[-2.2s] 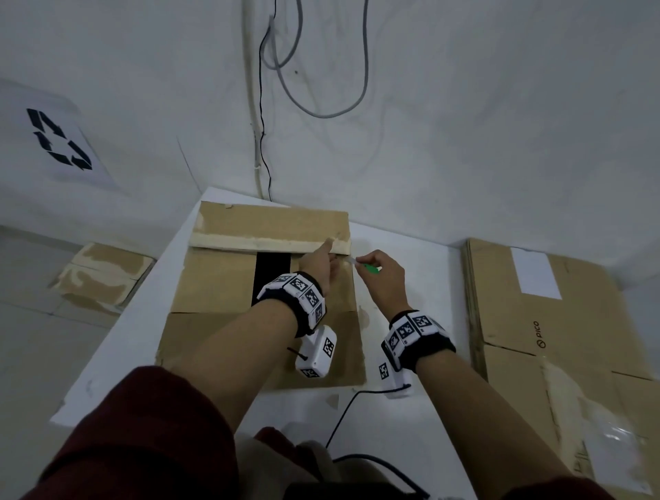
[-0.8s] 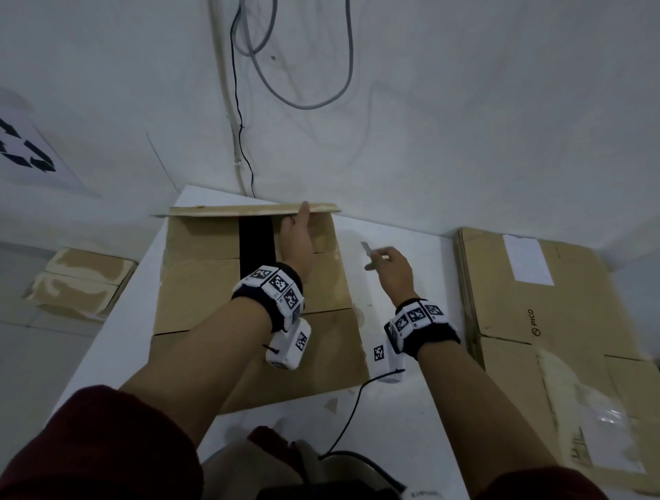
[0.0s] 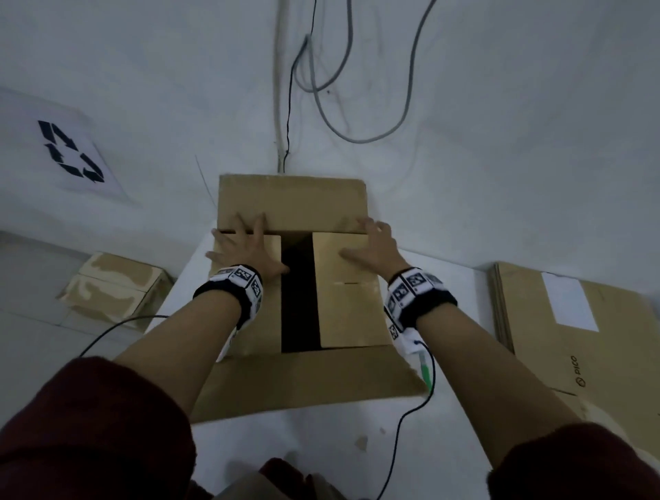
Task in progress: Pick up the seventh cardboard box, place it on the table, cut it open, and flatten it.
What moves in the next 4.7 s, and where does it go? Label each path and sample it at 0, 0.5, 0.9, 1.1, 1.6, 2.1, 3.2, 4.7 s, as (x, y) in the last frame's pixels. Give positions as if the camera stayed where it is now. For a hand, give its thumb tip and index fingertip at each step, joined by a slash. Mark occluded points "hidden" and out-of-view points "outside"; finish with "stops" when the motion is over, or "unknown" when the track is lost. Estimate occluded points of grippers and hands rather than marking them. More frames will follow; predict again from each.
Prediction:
brown cardboard box with torn surface and shipping label: (299, 299) (303, 297) (309, 305) (306, 317) (299, 321) (303, 335) (295, 358) (312, 351)
left hand: (291, 269)/(261, 215) (288, 257)/(261, 222) (212, 234)/(210, 228) (173, 269)/(145, 225) (211, 341)/(200, 295) (205, 345)/(210, 295) (169, 332)/(193, 351) (276, 291)/(223, 279)
right hand: (341, 252)/(359, 220) (318, 259)/(348, 225) (426, 258)/(420, 260) (438, 304)/(457, 276) (380, 355)/(390, 319) (346, 421)/(364, 369) (374, 341)/(383, 340) (346, 339)/(366, 325)

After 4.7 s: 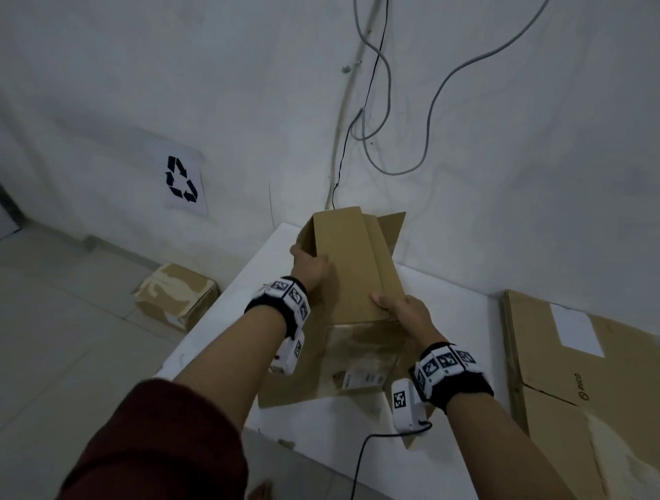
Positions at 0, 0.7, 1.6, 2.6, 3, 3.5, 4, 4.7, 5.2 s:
brown cardboard box with torn surface and shipping label: (345, 304) (335, 284) (317, 324) (310, 324) (313, 321) (322, 306) (322, 312) (317, 316) (313, 326)
left hand: (326, 255)/(291, 248) (329, 277)/(301, 255) (300, 345)/(297, 326) (295, 395)/(296, 365) (312, 325)/(310, 314) (322, 284)/(319, 270) (325, 277)/(321, 260) (277, 309)/(273, 293) (278, 312)/(246, 314)
right hand: (371, 293)/(386, 294) (362, 252)/(371, 256) (353, 364)/(359, 343) (315, 397)/(331, 372) (331, 337)/(347, 324) (343, 290)/(355, 279) (343, 282)/(360, 269) (376, 342)/(384, 329) (368, 338)/(396, 364)

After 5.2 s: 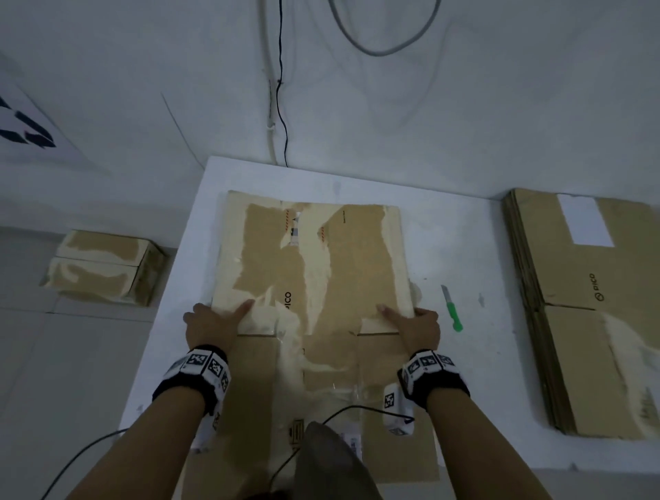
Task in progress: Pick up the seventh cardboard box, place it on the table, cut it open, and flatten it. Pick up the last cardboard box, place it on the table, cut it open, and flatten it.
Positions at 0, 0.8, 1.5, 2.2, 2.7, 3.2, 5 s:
brown cardboard box with torn surface and shipping label: (312, 332) (423, 327) (655, 330) (630, 318) (617, 313) stops
left hand: (251, 303)/(208, 314) (339, 290)/(325, 273) (588, 282)/(561, 267) (561, 284)/(533, 274) (546, 288)/(536, 260) unknown
right hand: (374, 302)/(407, 314) (527, 295)/(533, 297) outside outside outside unknown

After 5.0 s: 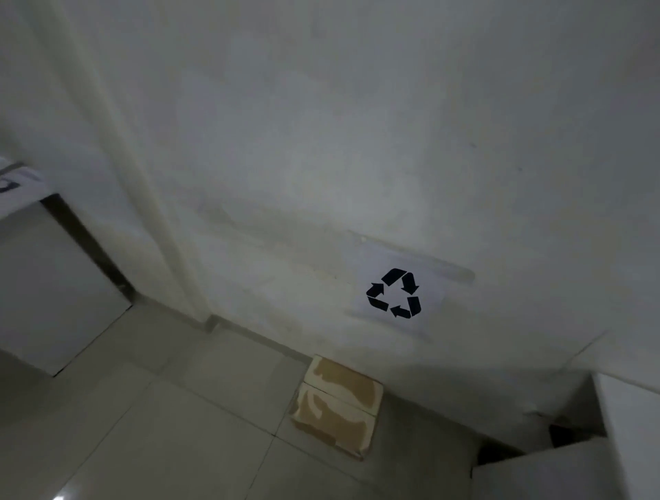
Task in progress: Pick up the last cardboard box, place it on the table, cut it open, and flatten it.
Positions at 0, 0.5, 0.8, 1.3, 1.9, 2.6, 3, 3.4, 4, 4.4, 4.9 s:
taped brown cardboard box with white label: (337, 405) (337, 405) (337, 405) (336, 404) (368, 410) outside outside outside outside outside outside

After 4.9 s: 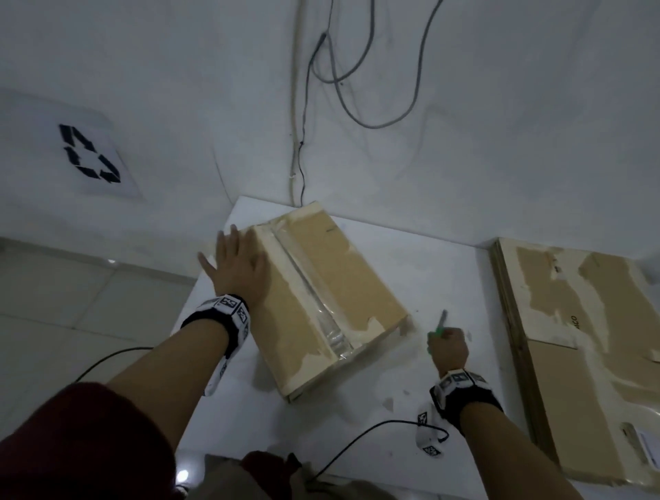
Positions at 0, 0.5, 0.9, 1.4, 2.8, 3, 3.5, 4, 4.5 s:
taped brown cardboard box with white label: (312, 297) (304, 299) (294, 304) (295, 301) (309, 296) (308, 299) (308, 299) (308, 291) (307, 291)
green utility knife: (440, 327) (331, 229) (290, 230) (281, 227) (317, 287) (331, 308) (355, 346) (379, 342) (405, 344)
left hand: (261, 252)/(246, 228) (274, 252)/(277, 232) (275, 251)/(271, 235) (275, 251)/(271, 234) (302, 293)/(302, 275) (303, 294)/(303, 275) (305, 297)/(305, 283) (347, 362)/(345, 322) (343, 373)/(349, 325)
right hand: (426, 334)/(433, 338) (326, 227)/(324, 232) (279, 227)/(278, 227) (282, 227)/(278, 224) (317, 286)/(315, 290) (334, 309)/(329, 313) (362, 348)/(353, 349) (382, 352)/(365, 343) (391, 340)/(388, 339)

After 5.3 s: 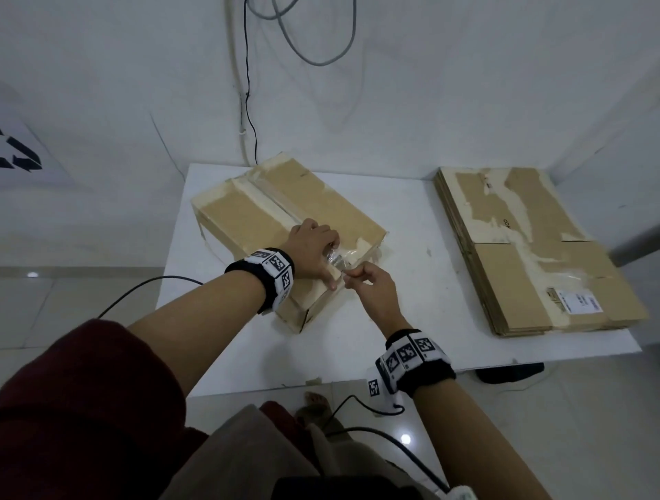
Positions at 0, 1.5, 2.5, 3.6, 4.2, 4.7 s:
taped brown cardboard box with white label: (288, 233) (286, 237) (285, 228) (302, 255) (303, 256) (295, 232)
green utility knife: (351, 273) (362, 293) (398, 274) (386, 249) (390, 260) (387, 269)
left hand: (340, 288)/(334, 251) (340, 258)/(313, 246) (346, 240)/(311, 231) (370, 298)/(356, 244) (368, 297)/(360, 249) (361, 259)/(356, 208)
right hand: (348, 279)/(346, 280) (349, 283)/(351, 292) (388, 270)/(392, 262) (386, 249)/(381, 245) (391, 262)/(386, 258) (394, 271)/(389, 268)

